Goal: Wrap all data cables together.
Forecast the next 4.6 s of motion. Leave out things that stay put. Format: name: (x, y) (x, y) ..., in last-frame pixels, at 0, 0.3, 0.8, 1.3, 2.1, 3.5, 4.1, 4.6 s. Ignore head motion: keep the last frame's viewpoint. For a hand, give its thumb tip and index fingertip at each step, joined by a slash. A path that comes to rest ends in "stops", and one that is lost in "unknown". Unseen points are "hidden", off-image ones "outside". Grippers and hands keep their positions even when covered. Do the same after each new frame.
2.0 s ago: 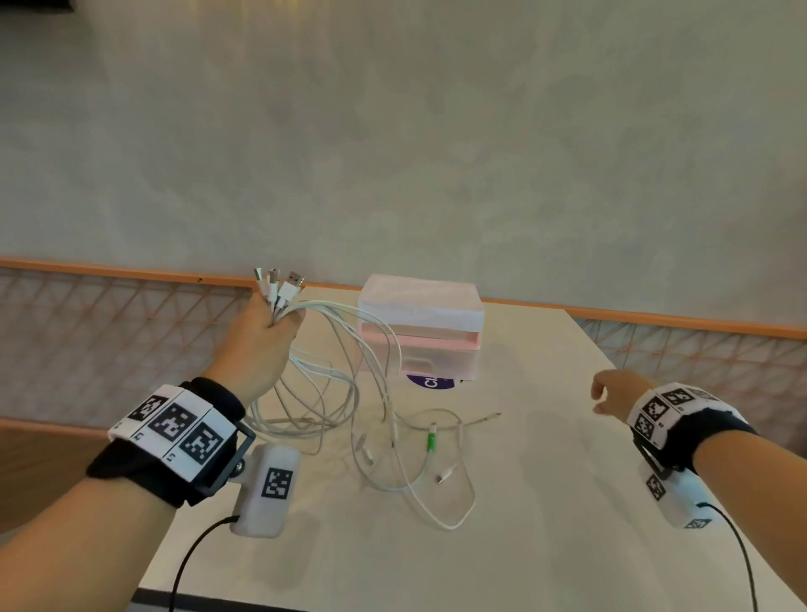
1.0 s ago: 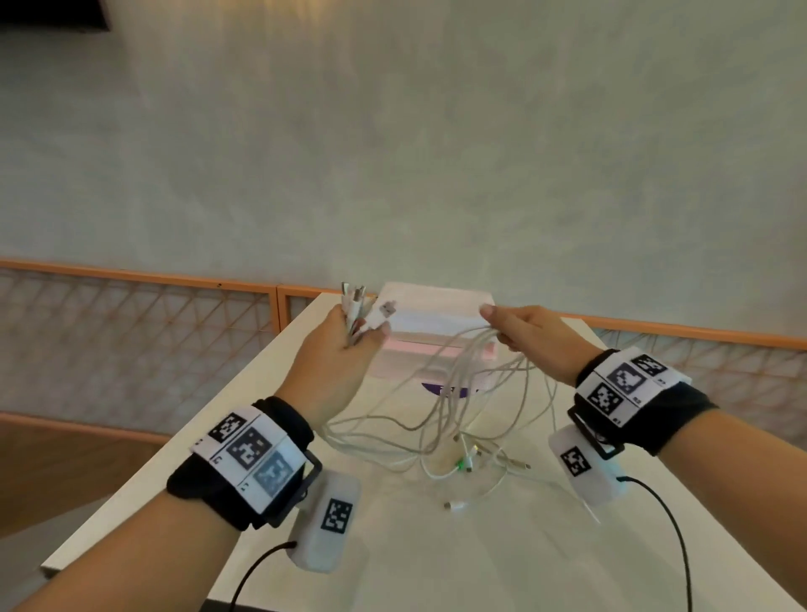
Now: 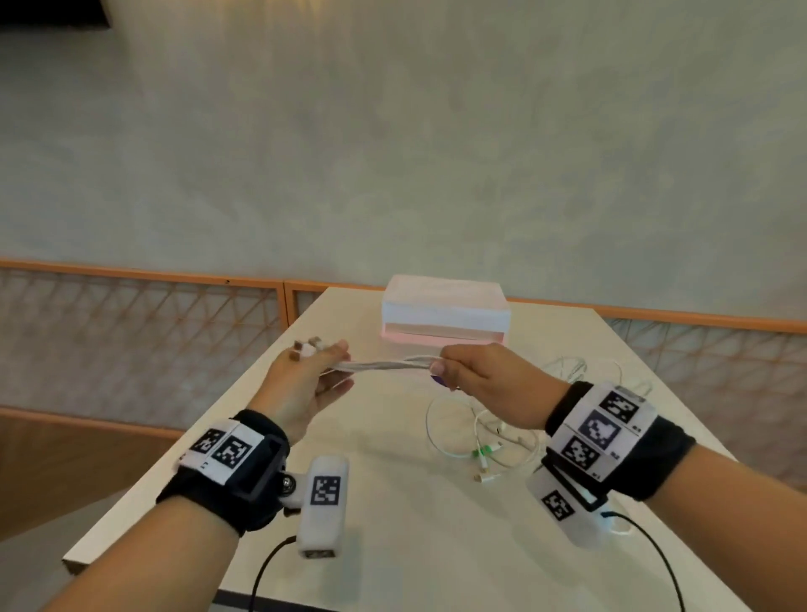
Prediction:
bundle of white data cables: (422, 372) (457, 400) (451, 344) (452, 340) (463, 338) (383, 337) (433, 372) (420, 364)
left hand: (347, 341)/(343, 345) (466, 414)/(438, 340) (436, 347)/(432, 382) (443, 334)/(432, 374) (518, 396)/(473, 335) (365, 276)/(383, 297) (443, 347)/(455, 351) (421, 339)/(428, 355)
right hand: (429, 360)/(453, 390) (435, 361)/(473, 383) (446, 309)/(447, 317) (445, 287)/(445, 302) (486, 244)/(482, 279) (460, 429)/(457, 416) (435, 397)/(433, 395) (421, 416)/(421, 413)

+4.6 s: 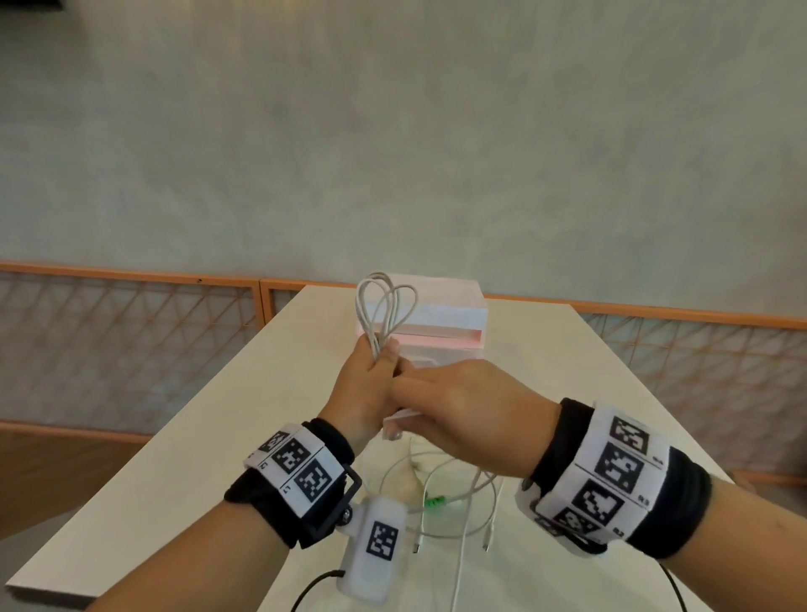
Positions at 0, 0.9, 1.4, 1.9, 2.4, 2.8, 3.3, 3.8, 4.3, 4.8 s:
bundle of white data cables: (391, 366) (411, 397) (414, 396) (413, 397) (421, 406) (420, 404) (399, 390) (420, 390) (412, 386) (409, 391)
left hand: (394, 339)/(401, 356) (391, 341)/(427, 401) (420, 355)/(432, 385) (427, 369)/(439, 387) (438, 382)/(459, 371) (442, 379)/(466, 377) (404, 384)/(412, 400) (447, 403)/(438, 414) (427, 374)/(432, 396) (423, 392)/(419, 419)
right hand: (389, 421)/(390, 417) (412, 354)/(410, 359) (409, 361)/(413, 365) (415, 366)/(421, 366) (404, 360)/(414, 349) (417, 358)/(428, 347) (431, 338)/(426, 330) (440, 335)/(440, 333) (452, 327)/(435, 327) (423, 345)/(388, 306)

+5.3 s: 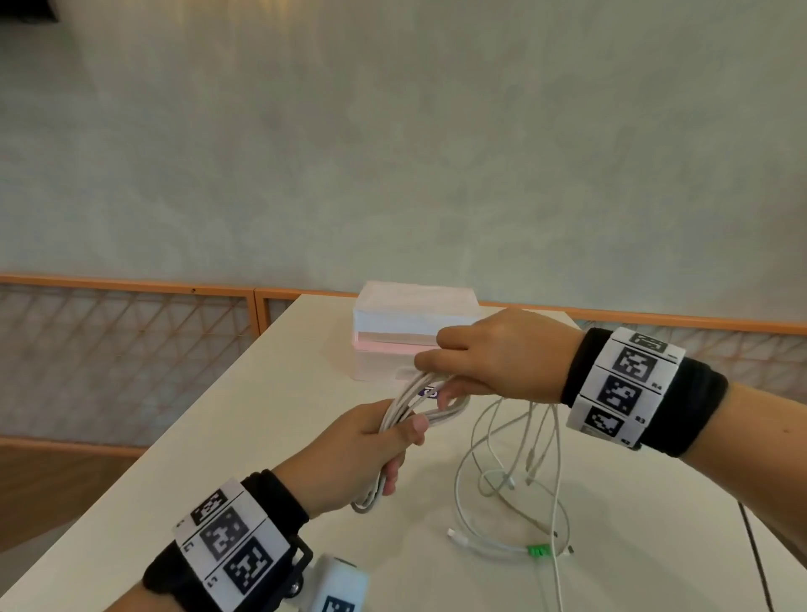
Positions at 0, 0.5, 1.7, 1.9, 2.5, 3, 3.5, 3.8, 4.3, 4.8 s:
bundle of white data cables: (403, 423) (404, 409) (415, 400) (418, 400) (450, 385) (434, 409) (404, 388) (399, 386) (350, 363) (329, 348)
left hand: (424, 414)/(418, 444) (419, 411)/(416, 442) (448, 406)/(448, 422) (439, 403)/(455, 407) (452, 426)/(434, 382) (441, 366)/(435, 384) (424, 343)/(421, 342) (418, 341)/(431, 368) (352, 289)/(349, 325) (324, 269)/(323, 307)
right hand: (435, 386)/(433, 365) (446, 344)/(453, 353) (412, 339)/(405, 360) (392, 376)/(400, 343) (417, 366)/(419, 360) (390, 408)/(395, 411) (390, 409)/(384, 407) (389, 428)/(382, 418) (426, 431)/(430, 438) (456, 452)/(449, 414)

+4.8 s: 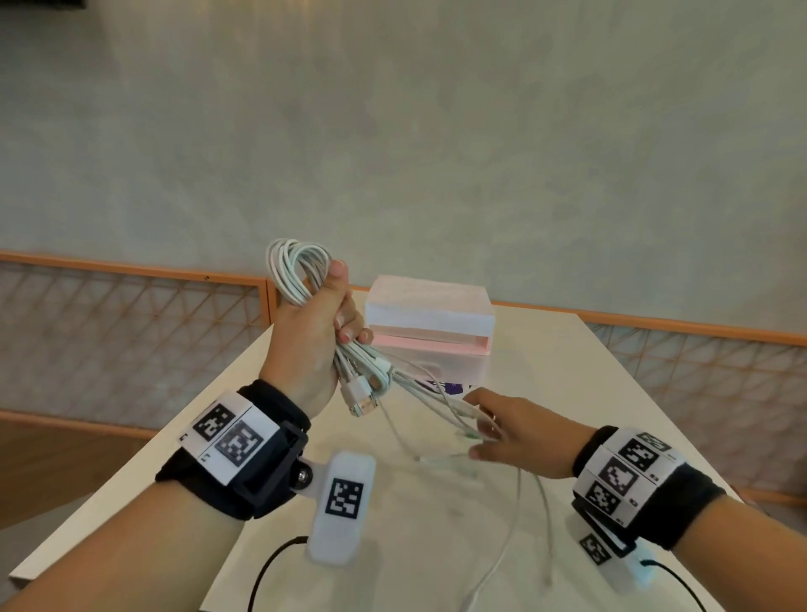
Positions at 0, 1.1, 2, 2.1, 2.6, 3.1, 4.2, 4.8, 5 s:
bundle of white data cables: (343, 338) (342, 336) (378, 349) (374, 346) (383, 354) (374, 350) (404, 406) (408, 418) (394, 419)
left hand: (342, 259)/(340, 297) (345, 256)/(336, 304) (385, 269)/(381, 306) (374, 263)/(375, 302) (396, 273)/(391, 313) (375, 274)/(378, 310) (440, 345)/(436, 379) (436, 449)/(430, 389) (424, 422)/(422, 386)
right hand: (464, 448)/(458, 409) (510, 376)/(505, 392) (386, 417)/(391, 405) (408, 414)/(410, 415) (397, 443)/(373, 386) (439, 407)/(434, 423) (406, 448)/(408, 435) (421, 435)/(439, 405) (442, 407)/(449, 403)

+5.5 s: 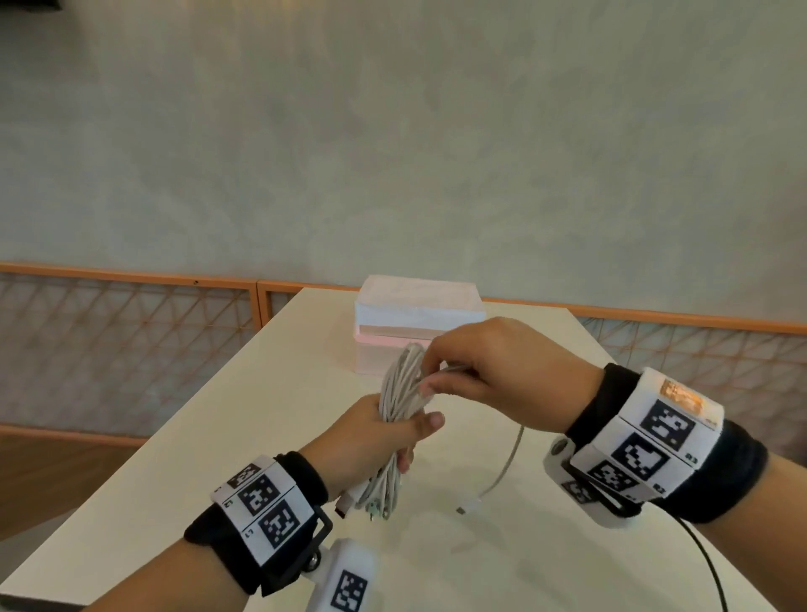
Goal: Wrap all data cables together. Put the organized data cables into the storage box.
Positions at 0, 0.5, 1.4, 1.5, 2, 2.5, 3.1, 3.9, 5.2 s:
bundle of white data cables: (395, 427) (406, 426) (421, 411) (422, 411) (429, 409) (425, 404) (418, 403) (423, 379) (412, 442)
left hand: (441, 413)/(418, 441) (455, 401)/(425, 442) (448, 415)/(455, 420) (452, 415)/(457, 425) (458, 392)/(477, 396) (469, 383)/(483, 354) (460, 376)/(470, 362) (439, 383)/(422, 393) (406, 457)/(405, 437)
right hand: (420, 379)/(429, 379) (418, 320)/(428, 340) (401, 366)/(400, 352) (407, 383)/(397, 360) (414, 365)/(399, 367) (419, 336)/(435, 288) (397, 347)/(408, 310) (419, 406)/(431, 376) (430, 442)/(407, 419)

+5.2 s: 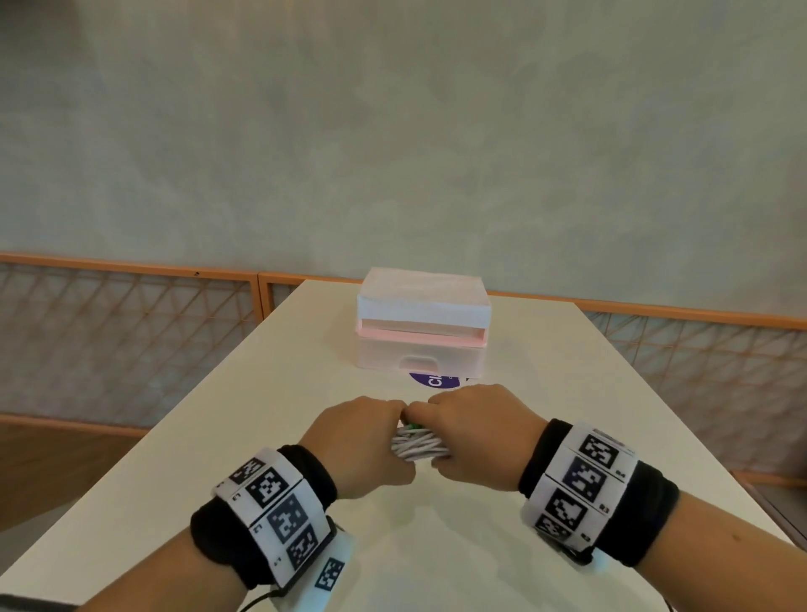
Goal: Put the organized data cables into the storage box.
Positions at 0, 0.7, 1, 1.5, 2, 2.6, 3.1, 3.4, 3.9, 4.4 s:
bundle of white data cables: (416, 442) (395, 442) (382, 435) (382, 436) (383, 430) (386, 414) (382, 415) (347, 369) (335, 320) (346, 328)
left hand: (410, 457)/(409, 435) (427, 458)/(402, 458) (417, 444)/(389, 450) (417, 441)/(392, 445) (428, 424)/(408, 433) (416, 398)/(421, 401) (417, 406)/(412, 410) (370, 363)/(366, 366) (350, 324)/(338, 324) (359, 330)/(352, 331)
right hand: (434, 442)/(411, 417) (428, 450)/(409, 382) (440, 418)/(435, 403) (435, 421)/(452, 404) (444, 416)/(454, 403) (422, 425)/(431, 393) (407, 394)/(428, 385) (414, 360)/(422, 365) (408, 345)/(409, 364) (417, 343)/(410, 361)

